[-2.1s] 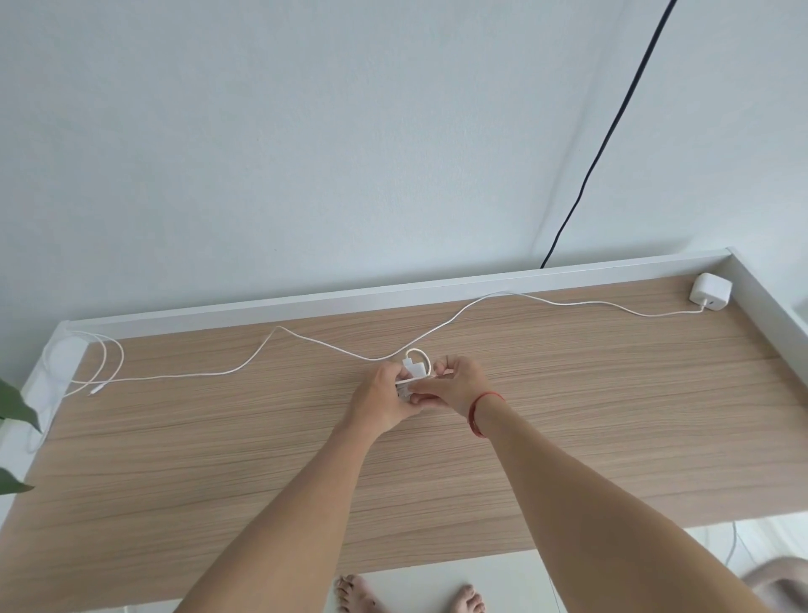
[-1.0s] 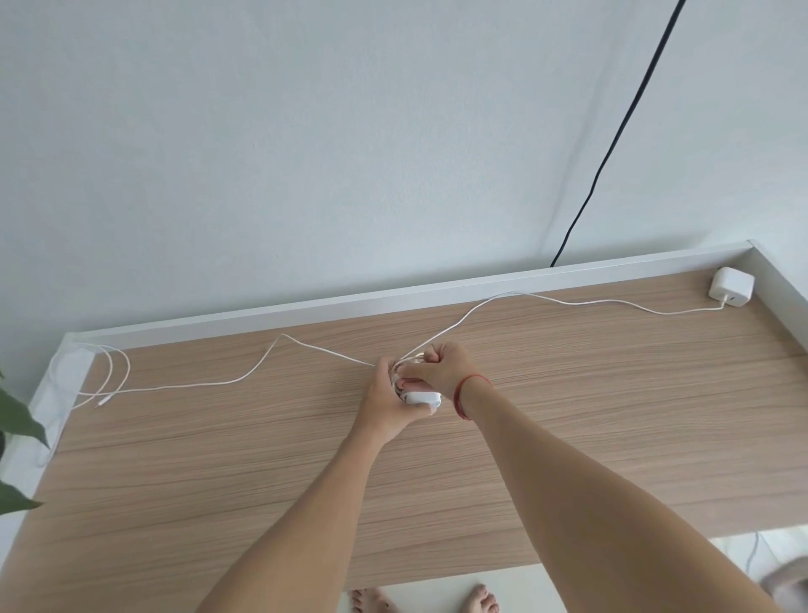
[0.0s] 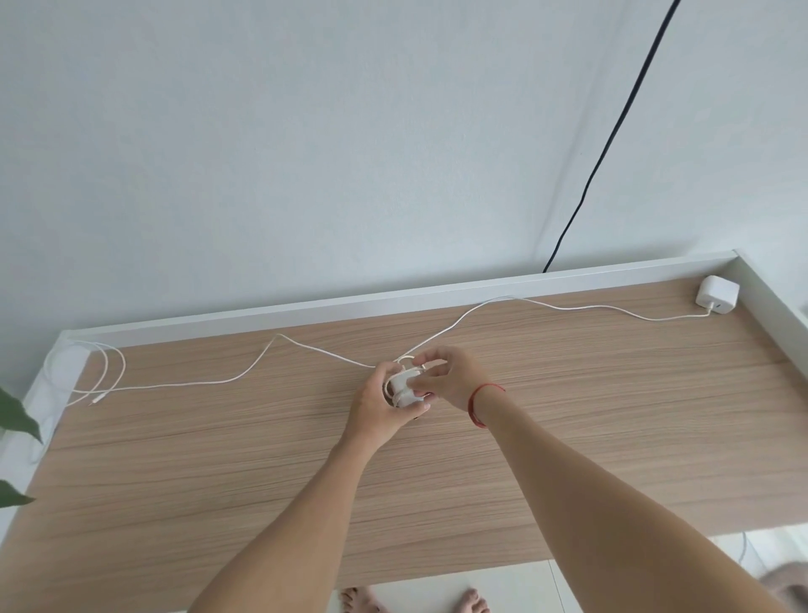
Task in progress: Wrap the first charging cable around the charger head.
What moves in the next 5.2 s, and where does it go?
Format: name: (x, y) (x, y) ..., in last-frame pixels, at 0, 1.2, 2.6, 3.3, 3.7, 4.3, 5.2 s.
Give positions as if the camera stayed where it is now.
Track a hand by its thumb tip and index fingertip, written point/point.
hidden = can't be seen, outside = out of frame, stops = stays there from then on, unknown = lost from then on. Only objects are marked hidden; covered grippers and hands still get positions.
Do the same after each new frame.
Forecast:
white charger with coiled cable: (405, 387) (393, 366) (409, 328) (410, 343) (411, 342) (415, 336) (402, 342)
left hand: (434, 406)/(409, 369) (383, 364)/(396, 365) (402, 307)/(404, 308) (406, 321)/(409, 324) (407, 321)/(404, 318) (405, 317)/(407, 316) (391, 320)/(391, 319)
right hand: (412, 388)/(413, 371) (465, 384)/(456, 369) (415, 306)/(408, 324) (435, 302)/(432, 325) (427, 311)/(430, 324) (442, 304)/(431, 326) (411, 323)/(410, 332)

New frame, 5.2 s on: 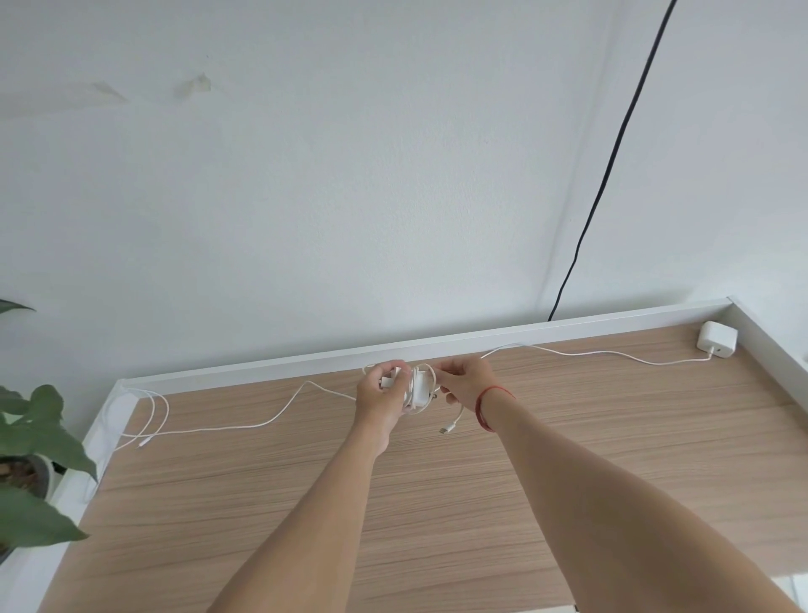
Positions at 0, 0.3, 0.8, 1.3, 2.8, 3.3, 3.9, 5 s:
white charger with coiled cable: (419, 387) (415, 384) (410, 377) (415, 378) (417, 378) (416, 380) (417, 383) (403, 391)
left hand: (409, 367)/(410, 367) (406, 363)/(408, 361) (389, 359)/(402, 357) (394, 356)/(408, 358) (402, 359)/(416, 368) (409, 350)/(417, 369) (426, 365)/(413, 370) (396, 359)/(406, 371)
right hand: (428, 370)/(426, 378) (424, 377)/(425, 375) (423, 369)/(436, 365) (429, 363)/(435, 360) (424, 344)/(438, 367) (429, 342)/(445, 371) (425, 340)/(446, 365) (395, 380)/(402, 399)

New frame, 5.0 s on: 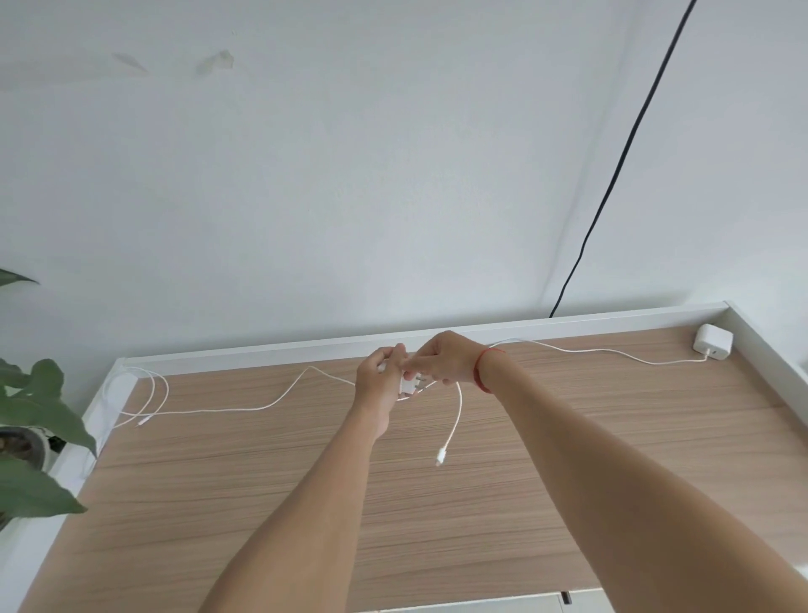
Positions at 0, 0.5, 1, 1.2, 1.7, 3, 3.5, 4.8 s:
white charger with coiled cable: (408, 377) (425, 350) (394, 356) (395, 371) (408, 377) (402, 411) (397, 421) (416, 423)
left hand: (401, 346)/(411, 359) (430, 326)/(430, 329) (384, 337)/(389, 339) (391, 350)/(398, 356) (400, 358)/(418, 365) (403, 401)/(383, 371) (391, 416)/(378, 383) (370, 432)/(368, 440)
right hand: (401, 365)/(406, 384) (410, 315)/(414, 336) (397, 376)/(397, 394) (400, 386)/(406, 401) (414, 356)/(407, 362) (408, 410)/(404, 419) (399, 427)/(404, 422) (426, 410)/(418, 405)

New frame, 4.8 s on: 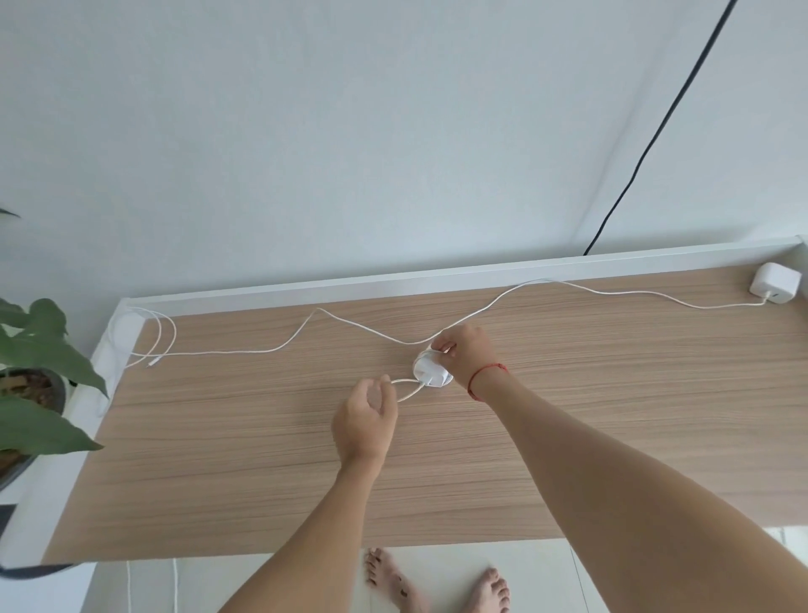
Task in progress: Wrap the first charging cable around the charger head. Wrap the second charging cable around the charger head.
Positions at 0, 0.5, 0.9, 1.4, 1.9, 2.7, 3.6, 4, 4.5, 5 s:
white charger with coiled cable: (432, 368) (438, 377) (437, 378) (450, 373) (650, 380) (683, 396) (686, 402) (687, 401) (686, 393) (686, 393)
left hand: (382, 377)/(381, 385) (436, 372)/(439, 363) (430, 374)/(441, 360) (444, 373)/(458, 355) (656, 380)/(675, 359) (703, 370)/(703, 367) (705, 377)/(710, 375) (704, 366)/(713, 370) (703, 342)/(692, 335) (759, 286)/(732, 270)
right hand: (442, 355)/(434, 349) (440, 371)/(446, 364) (448, 370)/(447, 366) (463, 366)/(460, 360) (679, 370)/(670, 363) (728, 392)/(716, 380) (729, 401)/(715, 384) (726, 399)/(720, 383) (778, 398)/(767, 392) outside

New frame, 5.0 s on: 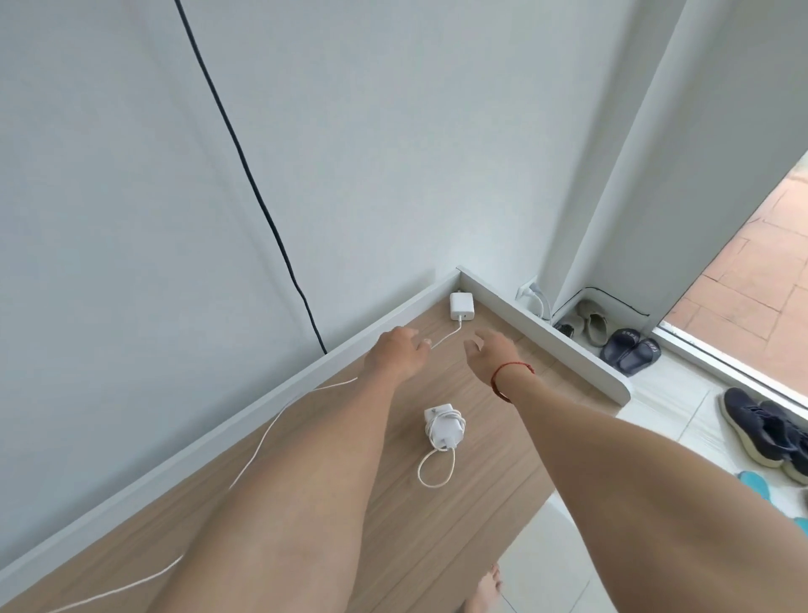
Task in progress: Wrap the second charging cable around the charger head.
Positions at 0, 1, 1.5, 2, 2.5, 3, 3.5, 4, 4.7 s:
white charger with long cable: (462, 306) (423, 313) (146, 433) (56, 562) outside outside outside outside outside
left hand: (426, 338)/(413, 327) (403, 307)/(399, 313) (137, 413)/(134, 420) (49, 556)/(64, 532) outside outside outside outside outside
right hand: (473, 339)/(478, 339) (412, 324)/(423, 323) (188, 453)/(219, 432) outside outside/(36, 477) (60, 439)/(70, 451) (5, 529)/(16, 533) (2, 520)/(42, 513) outside

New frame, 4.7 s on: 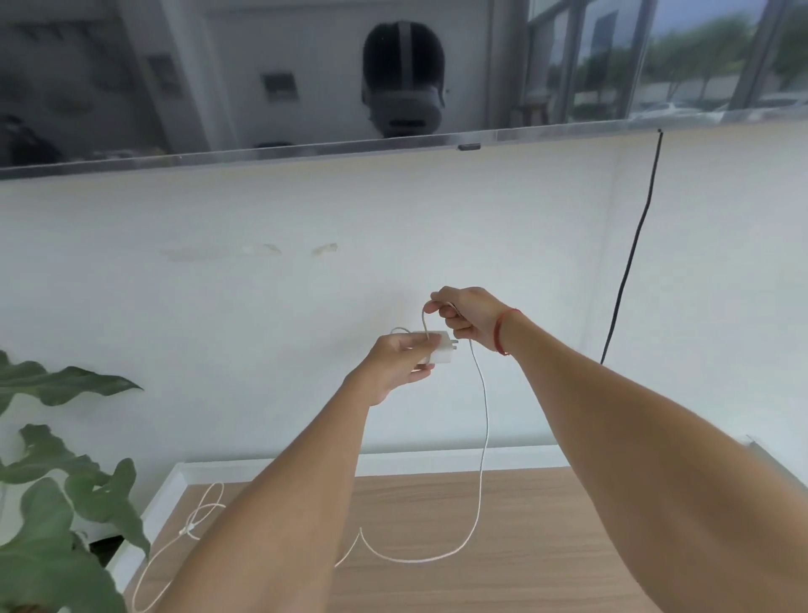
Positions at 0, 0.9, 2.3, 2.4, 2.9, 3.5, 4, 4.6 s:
white charger with long cable: (437, 348) (424, 335) (413, 298) (407, 303) (429, 298) (408, 307) (428, 303) (413, 288)
left hand: (441, 338)/(440, 343) (427, 322)/(434, 324) (419, 287)/(418, 288) (414, 292)/(411, 292) (435, 288)/(437, 291) (417, 298)/(419, 301) (429, 291)/(435, 293) (417, 279)/(417, 277)
right hand: (434, 298)/(428, 315) (420, 360)/(416, 363) (416, 343)/(418, 352) (416, 347)/(419, 346) (439, 257)/(439, 273) (413, 339)/(419, 349) (433, 261)/(433, 275) (412, 324)/(417, 333)

